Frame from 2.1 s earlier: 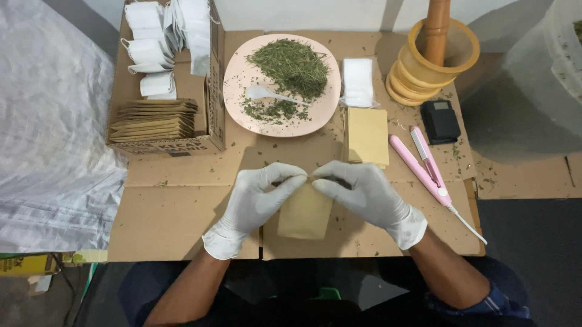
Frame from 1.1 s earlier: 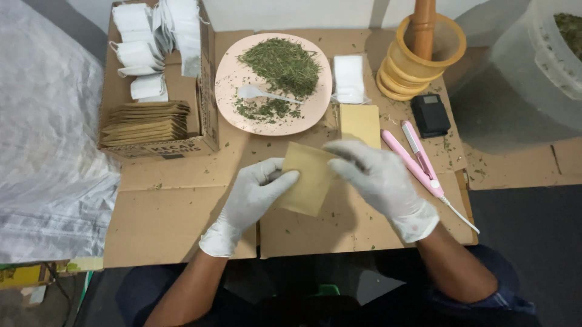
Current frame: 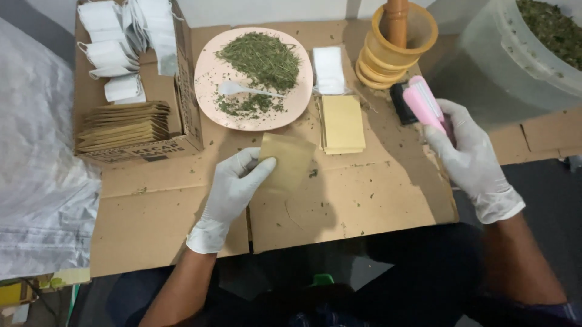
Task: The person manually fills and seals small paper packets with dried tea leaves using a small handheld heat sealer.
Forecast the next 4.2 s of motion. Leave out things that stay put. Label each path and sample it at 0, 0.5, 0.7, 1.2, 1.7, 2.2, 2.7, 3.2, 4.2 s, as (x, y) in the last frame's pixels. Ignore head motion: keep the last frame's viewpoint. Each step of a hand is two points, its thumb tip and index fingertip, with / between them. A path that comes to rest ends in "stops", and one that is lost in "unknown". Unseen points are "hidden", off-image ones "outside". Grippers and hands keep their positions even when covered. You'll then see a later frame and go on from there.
brown paper packet: (286, 163) (298, 169) (301, 169) (309, 174) (309, 177) (307, 179) (303, 182) (303, 183) (302, 169)
pink handheld heat sealer: (432, 118) (356, 168) (343, 171) (334, 169) (333, 167) (326, 176) (320, 177) (320, 177) (323, 157)
left hand: (272, 162)/(278, 153) (287, 173)/(293, 165) (292, 174)/(296, 170) (298, 176)/(304, 171) (297, 179)/(302, 173) (304, 187)/(299, 144) (300, 181)/(299, 156) (298, 181)/(298, 156) (282, 166)/(290, 151)
right hand: (428, 131)/(431, 105) (350, 184)/(331, 133) (336, 190)/(332, 147) (330, 184)/(323, 150) (331, 178)/(322, 150) (327, 187)/(317, 161) (321, 187)/(313, 163) (321, 188)/(311, 163) (326, 170)/(318, 145)

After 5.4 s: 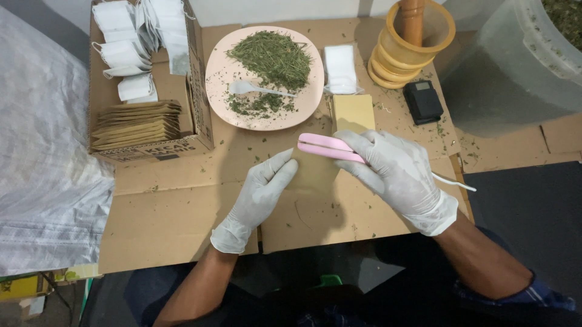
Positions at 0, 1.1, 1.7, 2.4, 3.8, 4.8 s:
pink handheld heat sealer: (337, 150) (341, 155) (340, 160) (342, 157) (344, 149) (331, 163)
left hand: (294, 164)/(308, 146) (289, 160)/(300, 146) (289, 162)/(301, 154) (288, 164)/(301, 156) (292, 162)/(301, 146) (305, 176)/(301, 140)
right hand: (341, 161)/(333, 138) (338, 167)/(328, 141) (347, 172)/(333, 154) (347, 166)/(333, 148) (342, 161)/(336, 133) (339, 174)/(329, 147)

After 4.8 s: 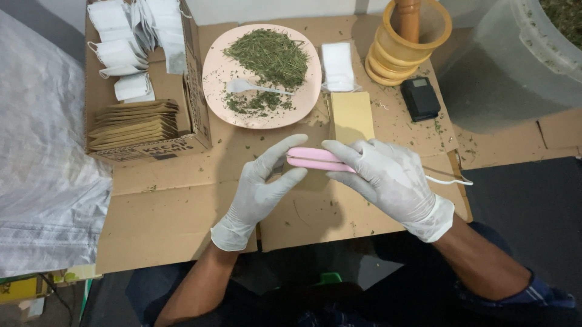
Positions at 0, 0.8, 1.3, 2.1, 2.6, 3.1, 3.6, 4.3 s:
brown paper packet: (311, 171) (313, 170) (313, 173) (311, 168) (304, 162) (305, 158) (177, 105) (158, 82)
pink handheld heat sealer: (328, 161) (331, 153) (333, 151) (345, 144) (414, 116) (409, 140) stops
left hand: (303, 173)/(299, 138) (297, 162)/(300, 129) (290, 160)/(303, 144) (293, 157)/(306, 141) (288, 152)/(305, 139) (292, 149)/(300, 130) (156, 97)/(161, 73) (141, 68)/(148, 81)
right hand: (337, 171)/(326, 144) (340, 166)/(329, 136) (341, 163)/(332, 136) (347, 164)/(346, 120) (403, 129)/(420, 105) (395, 145)/(415, 126) (390, 148)/(413, 130) (395, 137)/(418, 126)

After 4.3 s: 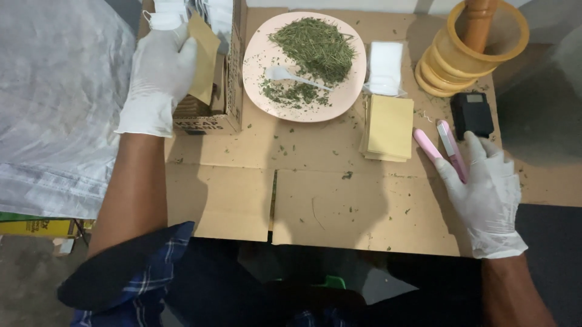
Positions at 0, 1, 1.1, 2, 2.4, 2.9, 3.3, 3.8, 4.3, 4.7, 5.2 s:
brown paper packet: (200, 59) (224, 82) (225, 83) (219, 86) stops
left hand: (187, 43)/(191, 57) (216, 64)/(221, 34) (217, 63)/(222, 36) (180, 26)/(202, 26) (305, 154)/(303, 154) (302, 155)/(295, 162) (194, 79)/(197, 79) (190, 63)/(194, 57) (189, 69)/(180, 61) (175, 49)/(180, 39) (162, 24)/outside
right hand: (434, 154)/(464, 146) (430, 158)/(449, 126) (430, 158)/(449, 127) (413, 166)/(419, 144) (330, 164)/(327, 153) (319, 166)/(317, 158) (319, 165)/(316, 158) (320, 165)/(315, 157) (320, 167)/(317, 157) (319, 165)/(317, 156) (322, 157)/(313, 149)

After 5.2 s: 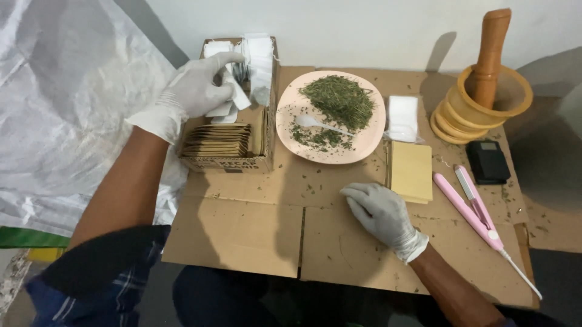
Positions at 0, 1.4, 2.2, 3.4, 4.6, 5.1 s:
pink handheld heat sealer: (470, 207) (470, 207) (470, 207) (470, 204) (395, 219) (388, 218)
white filter tea bag: (235, 92) (359, 205) (354, 197) (346, 195) (377, 209) (377, 209)
left hand: (226, 88)/(244, 60) (347, 197)/(349, 187) (329, 186)/(339, 197) (324, 185)/(328, 189) (355, 196)/(356, 200) (351, 195)/(355, 199)
right hand: (350, 198)/(342, 190) (362, 190)/(357, 188) (363, 198)/(360, 192) (456, 217)/(493, 203) (392, 234)/(390, 204) (387, 232)/(384, 202)

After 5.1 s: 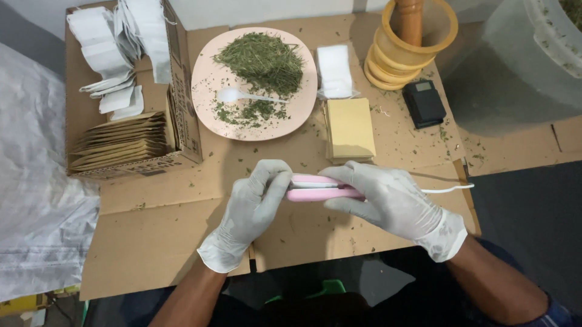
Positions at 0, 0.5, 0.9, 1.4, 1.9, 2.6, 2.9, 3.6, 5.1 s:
left hand: (284, 175)/(289, 179) (282, 175)/(290, 181) (284, 174)/(291, 179) (284, 168)/(294, 179) (290, 173)/(296, 170) (305, 210)/(305, 173) (305, 205)/(301, 181) (305, 201)/(304, 177) (309, 201)/(306, 179)

